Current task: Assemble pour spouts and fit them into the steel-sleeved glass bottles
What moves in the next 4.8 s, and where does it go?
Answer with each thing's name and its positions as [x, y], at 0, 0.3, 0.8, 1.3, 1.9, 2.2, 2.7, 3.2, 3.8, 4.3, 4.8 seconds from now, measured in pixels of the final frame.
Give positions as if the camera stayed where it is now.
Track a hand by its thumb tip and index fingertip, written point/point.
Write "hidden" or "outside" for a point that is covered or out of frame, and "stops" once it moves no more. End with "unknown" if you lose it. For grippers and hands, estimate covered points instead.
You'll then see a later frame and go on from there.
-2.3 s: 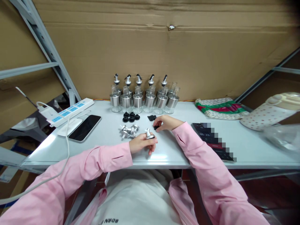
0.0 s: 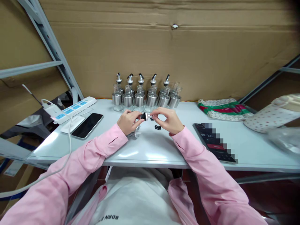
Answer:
right hand: [153, 117]/[151, 117] [155, 118]/[150, 118] [152, 117]/[150, 115] [146, 121]/[145, 117] [147, 120]/[146, 121] [147, 122]/[147, 122] [148, 122]/[148, 122] [150, 116]/[153, 118] [151, 114]/[150, 114] [151, 114]/[151, 123] [152, 116]/[150, 118]

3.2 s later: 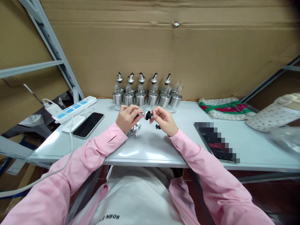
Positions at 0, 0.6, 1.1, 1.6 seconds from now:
left hand: [142, 115]/[142, 113] [144, 120]/[141, 120] [148, 124]/[144, 119] [145, 119]/[142, 117]

